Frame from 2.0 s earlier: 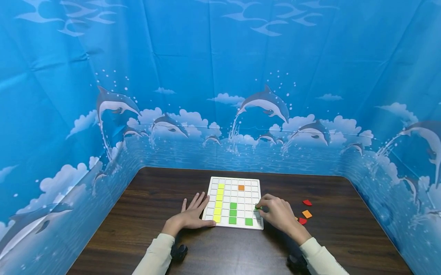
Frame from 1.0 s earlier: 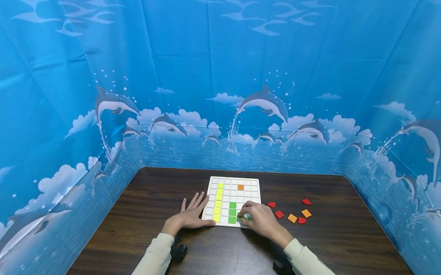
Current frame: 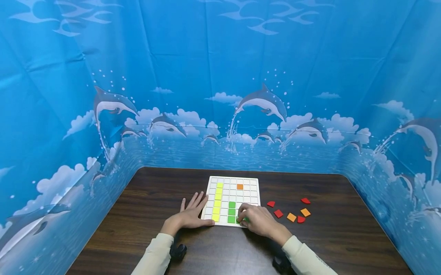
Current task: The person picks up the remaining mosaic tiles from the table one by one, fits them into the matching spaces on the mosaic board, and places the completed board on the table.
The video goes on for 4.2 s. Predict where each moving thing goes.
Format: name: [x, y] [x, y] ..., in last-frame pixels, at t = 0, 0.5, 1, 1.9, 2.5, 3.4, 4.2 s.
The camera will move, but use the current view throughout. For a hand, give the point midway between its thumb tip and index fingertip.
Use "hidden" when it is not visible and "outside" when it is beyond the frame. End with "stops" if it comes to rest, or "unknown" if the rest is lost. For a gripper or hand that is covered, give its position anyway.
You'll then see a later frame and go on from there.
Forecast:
right hand: [234, 224] [234, 225] [235, 224] [255, 215] [276, 212] [284, 220] [284, 220]

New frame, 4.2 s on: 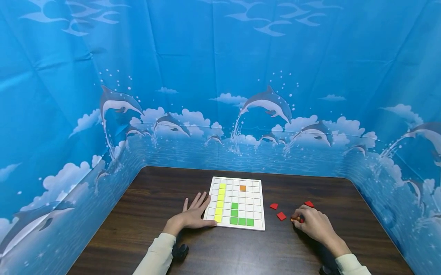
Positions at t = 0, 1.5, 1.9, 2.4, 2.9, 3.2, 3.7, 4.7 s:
orange square tile: [294, 219] [262, 199] [256, 196] [246, 191] [241, 187] [239, 186] [236, 186] [236, 187]
right hand: [287, 223] [256, 202] [248, 198] [240, 193] [233, 189] [233, 188] stops

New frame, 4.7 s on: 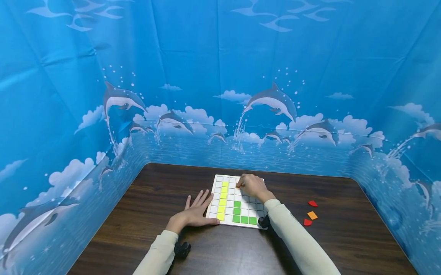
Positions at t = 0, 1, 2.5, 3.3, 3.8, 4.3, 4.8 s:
right hand: [232, 188] [237, 187] [269, 200] [269, 207] stops

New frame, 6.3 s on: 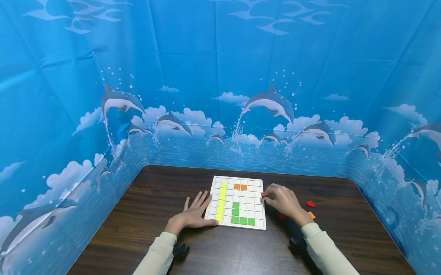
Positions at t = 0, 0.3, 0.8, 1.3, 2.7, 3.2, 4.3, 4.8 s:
red quarter-circle tile: [263, 196] [260, 193] [255, 189] [252, 186] stops
right hand: [259, 199] [255, 196] [250, 190] [247, 187] [245, 190] [245, 191] [251, 191] [262, 194]

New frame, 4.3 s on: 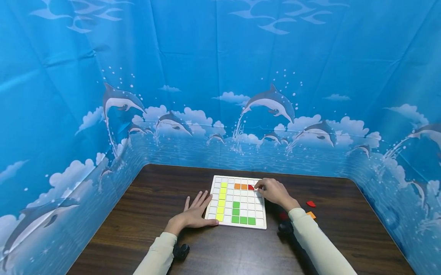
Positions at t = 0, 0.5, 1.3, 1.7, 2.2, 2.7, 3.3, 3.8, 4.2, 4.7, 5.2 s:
orange square tile: [311, 215] [311, 215] [311, 215] [311, 215] [310, 216] [306, 214] [305, 212] [296, 207] [289, 204] [278, 201] [267, 198]
right hand: [252, 190] [263, 193] [288, 200] [299, 208] [306, 216] [302, 216] [300, 215] [292, 210] [284, 206] [274, 203] [263, 200]

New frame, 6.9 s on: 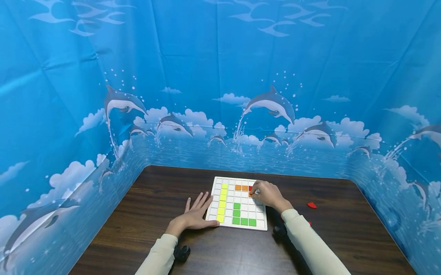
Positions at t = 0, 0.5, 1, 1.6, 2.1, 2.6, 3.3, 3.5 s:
right hand: [246, 197] [246, 197] [248, 198] [253, 198] [265, 201] [281, 205] [297, 217] [298, 223]

